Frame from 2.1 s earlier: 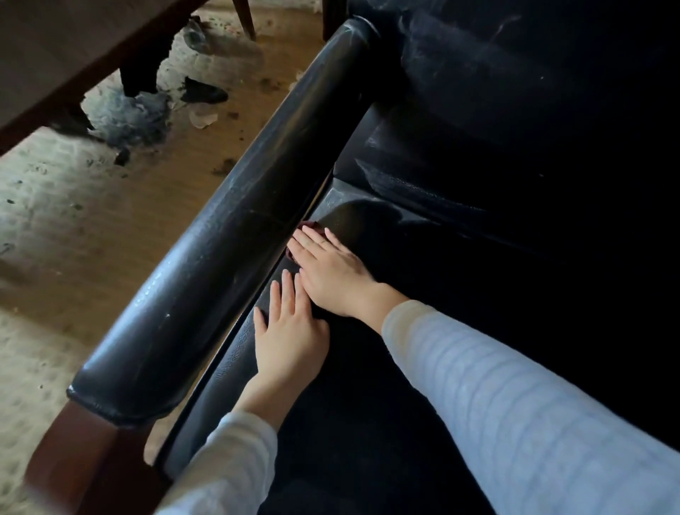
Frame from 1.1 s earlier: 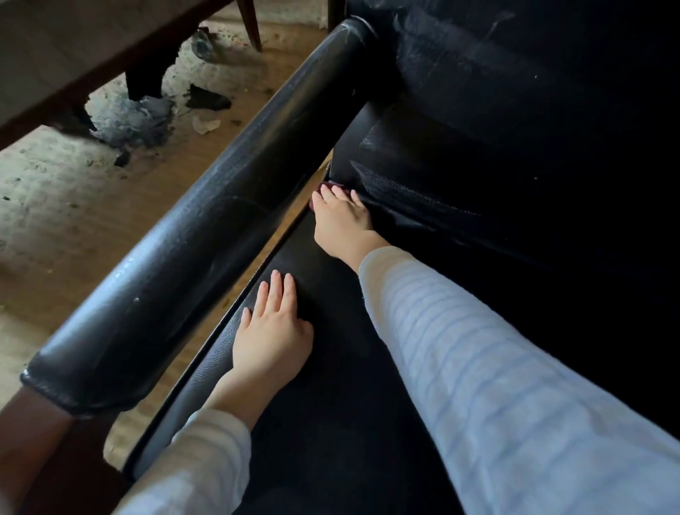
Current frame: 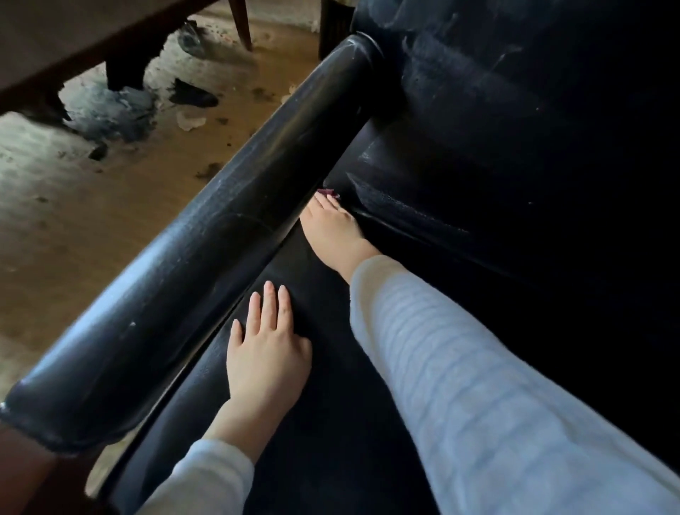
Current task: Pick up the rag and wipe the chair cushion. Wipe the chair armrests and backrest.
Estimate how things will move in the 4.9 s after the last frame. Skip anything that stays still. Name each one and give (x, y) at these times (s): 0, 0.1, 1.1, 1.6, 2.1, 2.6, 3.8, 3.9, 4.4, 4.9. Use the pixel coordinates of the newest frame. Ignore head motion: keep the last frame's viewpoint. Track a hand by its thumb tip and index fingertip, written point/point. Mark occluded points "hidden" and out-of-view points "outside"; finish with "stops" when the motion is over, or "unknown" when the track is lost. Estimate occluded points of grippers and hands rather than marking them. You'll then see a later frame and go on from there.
dark red rag: (328, 194) (330, 194) (303, 235) (313, 227) (389, 247) (457, 284) outside outside hidden hidden
left hand: (295, 327)/(277, 277) (296, 326)/(277, 277) (294, 326)/(279, 277) (294, 325)/(280, 276) (293, 328)/(279, 279) (401, 346)/(404, 292) (551, 471)/(546, 396) outside/(649, 458) unknown
right hand: (316, 209)/(304, 195) (320, 209)/(308, 192) (314, 209)/(304, 184) (328, 209)/(323, 183) (406, 253)/(401, 225) (479, 296)/(473, 261) outside outside unknown

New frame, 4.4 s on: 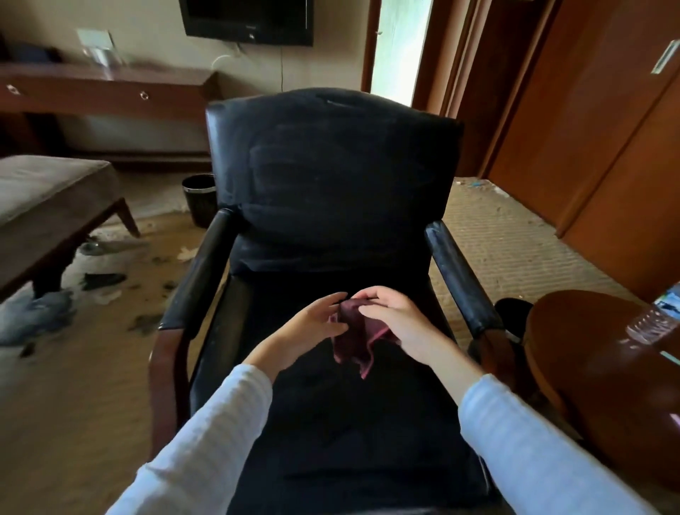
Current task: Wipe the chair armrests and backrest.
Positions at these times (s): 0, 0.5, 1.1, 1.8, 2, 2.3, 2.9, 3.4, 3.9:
dark red rag: (359, 333) (228, 368) (218, 283) (183, 312) (198, 276) (191, 287) (194, 265) (168, 318) (184, 270)
left hand: (345, 331)/(351, 305) (225, 337)/(221, 346) (166, 334)/(148, 330) (183, 331)/(164, 318) stops
right hand: (360, 310)/(351, 301) (233, 355)/(256, 352) (221, 290)/(224, 284) (192, 315)/(183, 305) (191, 292)/(208, 286) (200, 291)/(188, 282) (206, 266)/(193, 263) (191, 319)/(166, 314) (194, 269)/(177, 270)

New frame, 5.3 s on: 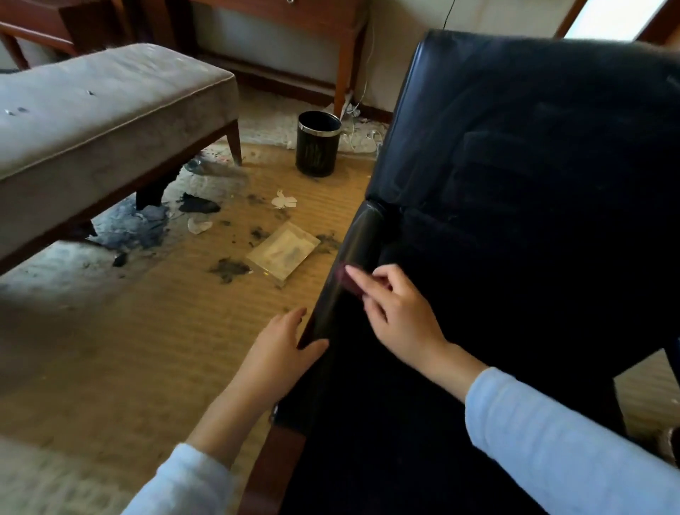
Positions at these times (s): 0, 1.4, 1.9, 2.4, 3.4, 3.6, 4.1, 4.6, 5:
dark red rag: (356, 280) (344, 257) (363, 193) (340, 243) (375, 211) (389, 262) (348, 192) (301, 319) (318, 246)
left hand: (329, 338)/(307, 301) (336, 338)/(330, 285) (335, 338)/(327, 286) (335, 340)/(327, 289) (332, 332)/(326, 281) (333, 332)/(326, 282) (318, 331)/(297, 290) (308, 351)/(295, 344) (296, 349)/(292, 344)
right hand: (369, 292)/(350, 264) (358, 264)/(338, 245) (373, 200)/(368, 193) (353, 250)/(340, 243) (382, 221)/(378, 202) (390, 264)/(386, 254) (359, 190)/(353, 191) (292, 306)/(299, 306) (320, 240)/(318, 242)

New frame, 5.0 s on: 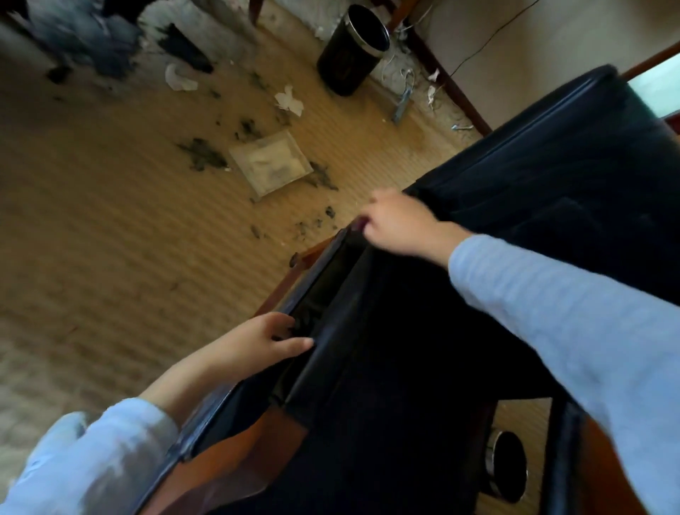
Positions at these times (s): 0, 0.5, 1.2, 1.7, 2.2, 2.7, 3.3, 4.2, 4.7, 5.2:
dark red rag: (360, 224) (334, 264) (322, 308) (442, 291) (507, 264) (678, 86) outside outside outside outside
left hand: (317, 338)/(298, 316) (265, 313)/(275, 323) (265, 313)/(270, 314) (370, 267)/(374, 230) (406, 263)/(411, 220) (547, 141)/(545, 86) (583, 83)/(620, 74) (583, 83)/(620, 76) (575, 91)/(621, 85) (560, 93)/(601, 81)
right hand: (367, 222)/(359, 218) (332, 273)/(338, 272) (332, 309)/(318, 298) (441, 299)/(449, 275) (500, 269)/(515, 242) outside outside outside (641, 78)/(637, 71) outside

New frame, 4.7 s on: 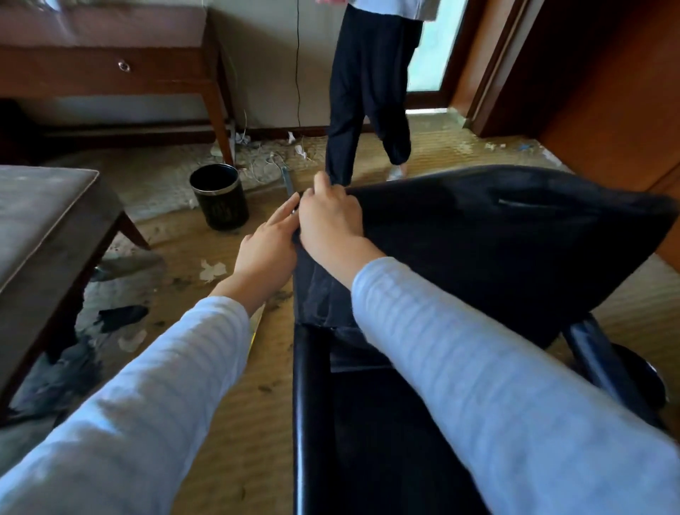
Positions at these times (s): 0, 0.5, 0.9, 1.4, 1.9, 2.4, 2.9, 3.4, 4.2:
dark red rag: (414, 184) (419, 182) (378, 187) (534, 172) (454, 166) (524, 175) (637, 193) (668, 193) (652, 189)
left hand: (287, 237)/(312, 198) (283, 242)/(303, 201) (296, 227)/(304, 198) (412, 202)/(412, 173) (413, 206)/(416, 174) (417, 212)/(417, 173) (528, 190)/(518, 157) (571, 184)/(572, 164) (577, 183)/(568, 165)
right hand: (308, 202)/(311, 186) (430, 207)/(414, 179) (386, 206)/(374, 187) (531, 191)/(521, 166) (456, 193)/(450, 178) (529, 190)/(514, 159) (643, 183)/(635, 168) (658, 197)/(660, 206) (660, 195)/(651, 174)

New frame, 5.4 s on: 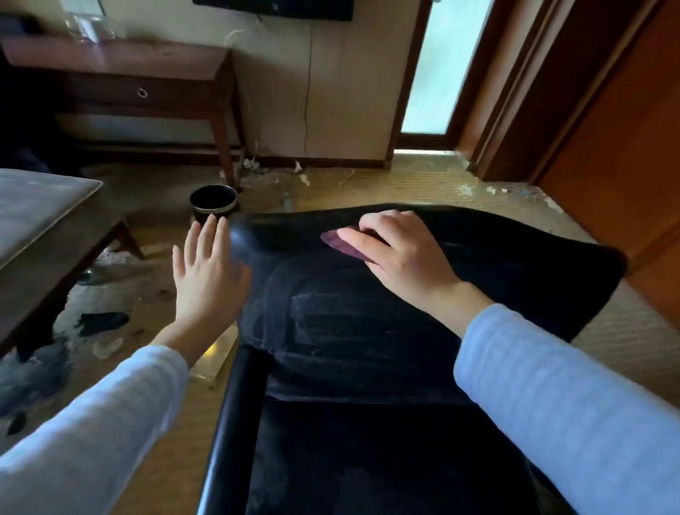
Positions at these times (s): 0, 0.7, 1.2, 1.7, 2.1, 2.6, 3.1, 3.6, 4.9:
dark red rag: (345, 243) (244, 253) (257, 262) (266, 217) (296, 229) (347, 249) (254, 266) (271, 247) (234, 289)
left hand: (243, 259)/(227, 215) (209, 293)/(218, 252) (201, 310)/(207, 273) (200, 294)/(199, 272) (292, 238)/(283, 199) (331, 260)/(344, 236) (248, 279)/(245, 251) (260, 261)/(265, 244) (234, 291)/(226, 284)
right hand: (374, 233)/(356, 222) (254, 247)/(253, 249) (269, 238)/(268, 250) (276, 213)/(276, 212) (304, 243)/(296, 204) (364, 223)/(388, 205) (368, 222)/(391, 203) (369, 221)/(393, 202) (371, 218)/(395, 198)

